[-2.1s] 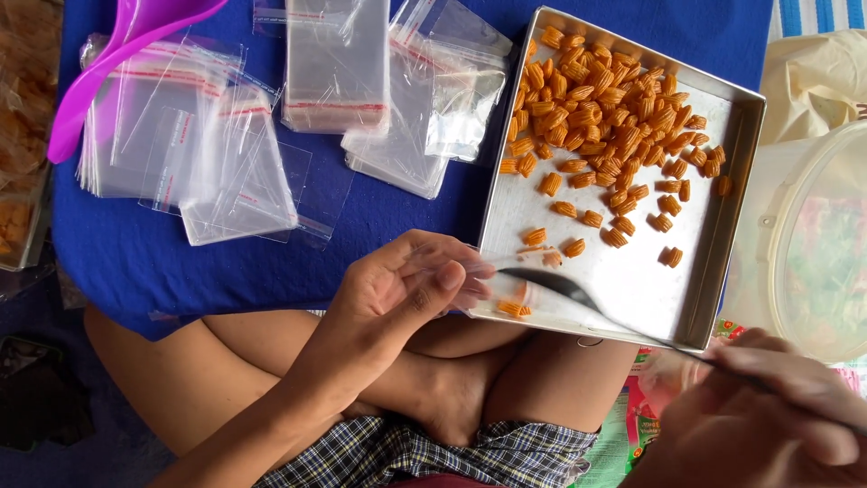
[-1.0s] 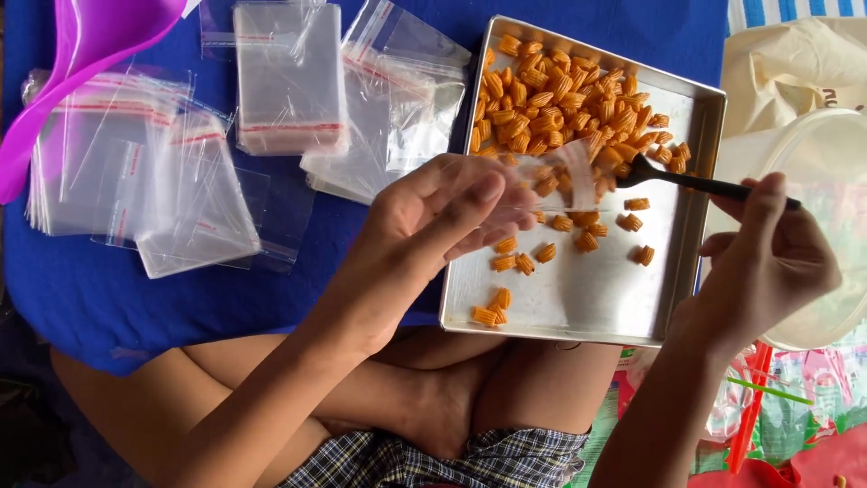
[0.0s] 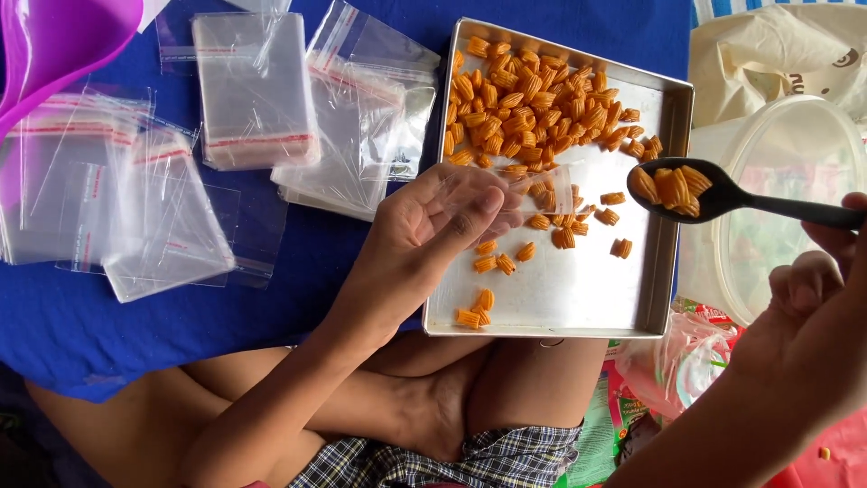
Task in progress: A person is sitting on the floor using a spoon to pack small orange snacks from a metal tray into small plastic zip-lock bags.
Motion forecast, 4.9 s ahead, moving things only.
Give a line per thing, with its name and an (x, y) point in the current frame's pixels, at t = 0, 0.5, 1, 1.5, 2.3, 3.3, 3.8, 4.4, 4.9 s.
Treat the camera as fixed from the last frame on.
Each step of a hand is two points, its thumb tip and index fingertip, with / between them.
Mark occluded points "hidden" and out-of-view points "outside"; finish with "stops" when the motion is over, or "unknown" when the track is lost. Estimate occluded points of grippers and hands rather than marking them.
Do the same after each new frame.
black plastic spoon: (759, 202) (683, 204) (643, 242) (787, 223) (596, 201) (751, 194) (668, 218) (680, 235) (697, 249)
small clear plastic bag: (526, 192) (493, 209) (506, 209) (485, 177) (478, 183) (488, 189) (494, 206) (503, 225) (512, 236)
left hand: (495, 212)/(506, 197) (496, 228)/(500, 206) (489, 229)/(503, 194) (460, 201)/(478, 177) (464, 202)/(477, 179) (477, 214)/(484, 190) (486, 227)/(500, 192) (501, 264)/(503, 200) (515, 288)/(520, 227)
right hand: outside/(861, 209) (855, 191)/(812, 191) (800, 258)/(782, 243) outside/(860, 282) (673, 187)/(654, 190) outside/(852, 198) (848, 222)/(808, 215) outside outside/(836, 361)

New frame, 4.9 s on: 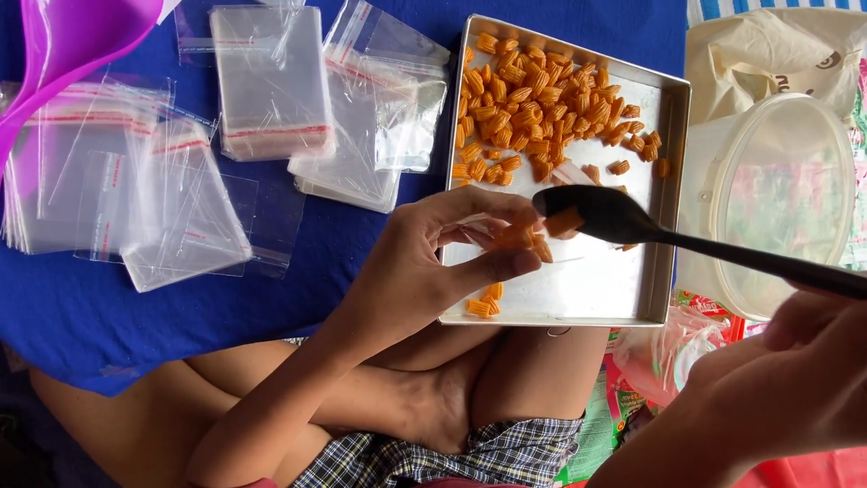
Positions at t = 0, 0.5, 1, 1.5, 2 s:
black plastic spoon: (691, 244) (682, 257) stops
right hand: outside/(821, 345) (858, 313)/(815, 351) outside/(831, 299) outside/(828, 298) outside/(799, 323)

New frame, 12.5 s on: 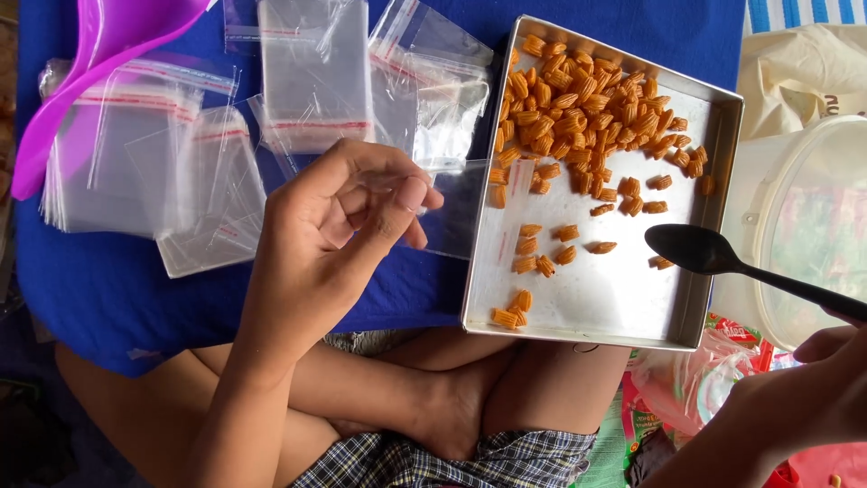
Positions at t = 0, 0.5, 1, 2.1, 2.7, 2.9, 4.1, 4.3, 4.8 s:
black plastic spoon: hidden (761, 281) (762, 283) (759, 276) (751, 268) (752, 252) (645, 213) (680, 228) (694, 263)
small clear plastic bag: (467, 210) (470, 203) (463, 198) (476, 240) (469, 252) (470, 252) (482, 231) (488, 230) (498, 239)
left hand: (426, 209)/(424, 184) (436, 220)/(427, 187) (435, 217)/(433, 186) (458, 239)/(456, 241) (464, 246)/(458, 263) (464, 244)/(457, 261) (479, 228)/(454, 252) (485, 226)/(447, 254) (491, 236)/(466, 257)

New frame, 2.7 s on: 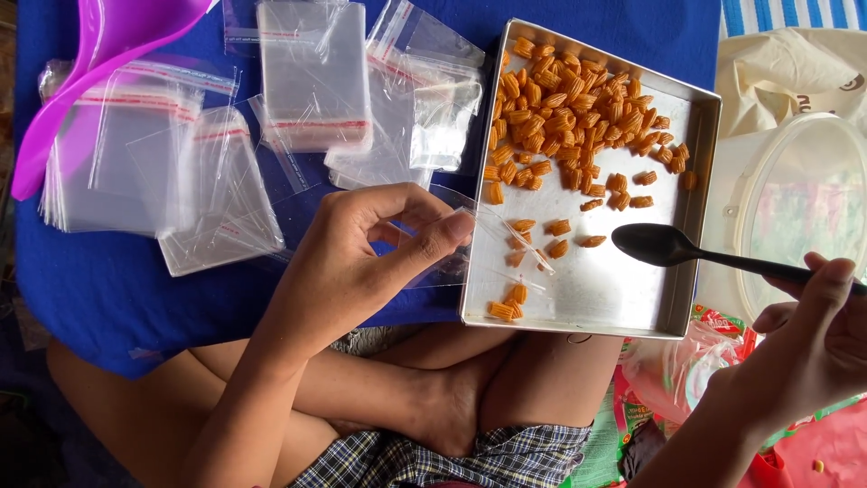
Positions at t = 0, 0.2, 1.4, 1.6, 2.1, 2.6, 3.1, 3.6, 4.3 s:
black plastic spoon: (732, 260) (733, 244) (633, 209) (665, 222) (680, 254) (652, 253) (623, 267) (613, 286) (790, 248)
small clear plastic bag: (471, 241) (472, 241) (483, 222) (488, 222) (498, 230) (498, 235) (527, 231) (529, 229) (501, 224)
left hand: (468, 234)/(459, 253) (468, 232)/(459, 252) (481, 218)/(455, 244) (485, 217)/(448, 246) (492, 226)/(466, 248) (501, 238)/(476, 255) (484, 219)/(517, 217) (479, 212)/(514, 226) (441, 180)/(481, 199)
right hand: (843, 264)/(822, 267) (845, 249)/(828, 256) (722, 191)/(699, 201) (765, 209)/(744, 216) (805, 237)/(769, 249) (783, 233)/(748, 250) (741, 309)/(732, 279) (708, 336)/(712, 302) outside/(861, 326)

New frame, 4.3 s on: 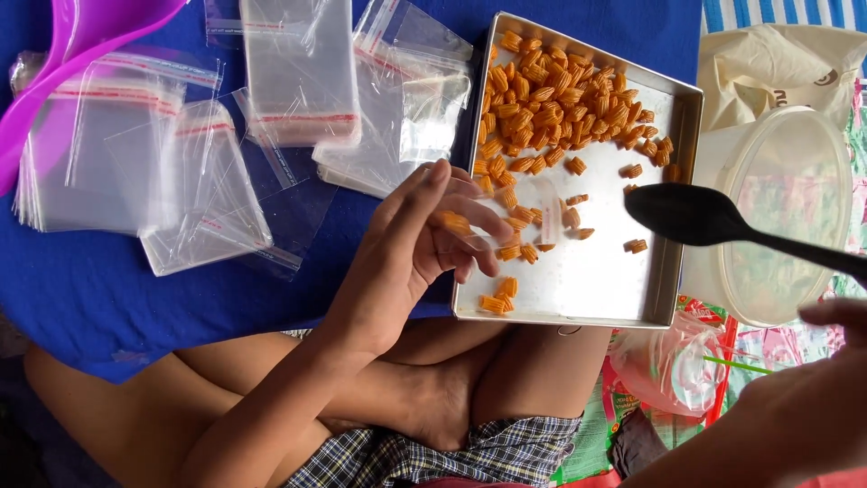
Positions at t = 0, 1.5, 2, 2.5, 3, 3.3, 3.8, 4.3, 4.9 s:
black plastic spoon: (765, 240) (569, 292) (564, 285) (685, 268) (650, 252) (619, 253) (656, 270) (670, 263) (669, 273)
small clear plastic bag: (494, 220) (493, 207) (500, 213) (501, 222) (505, 231) (513, 234) (519, 230) (514, 229) (505, 226)
left hand: (433, 175)/(473, 194) (441, 177)/(464, 192) (458, 188)/(472, 201) (463, 191)/(474, 203) (471, 197)/(481, 216) (481, 211)/(507, 210) (510, 250)/(519, 210) (514, 261)/(523, 227) (513, 267)/(516, 224)
right hand: (856, 321)/(831, 314) (639, 287)/(628, 283) (628, 272)/(612, 270) (779, 274)/(760, 269) (778, 254)/(754, 253) (761, 266)/(753, 267) (828, 334)/(809, 306) (847, 333)/(824, 308) (847, 361)/(836, 321)

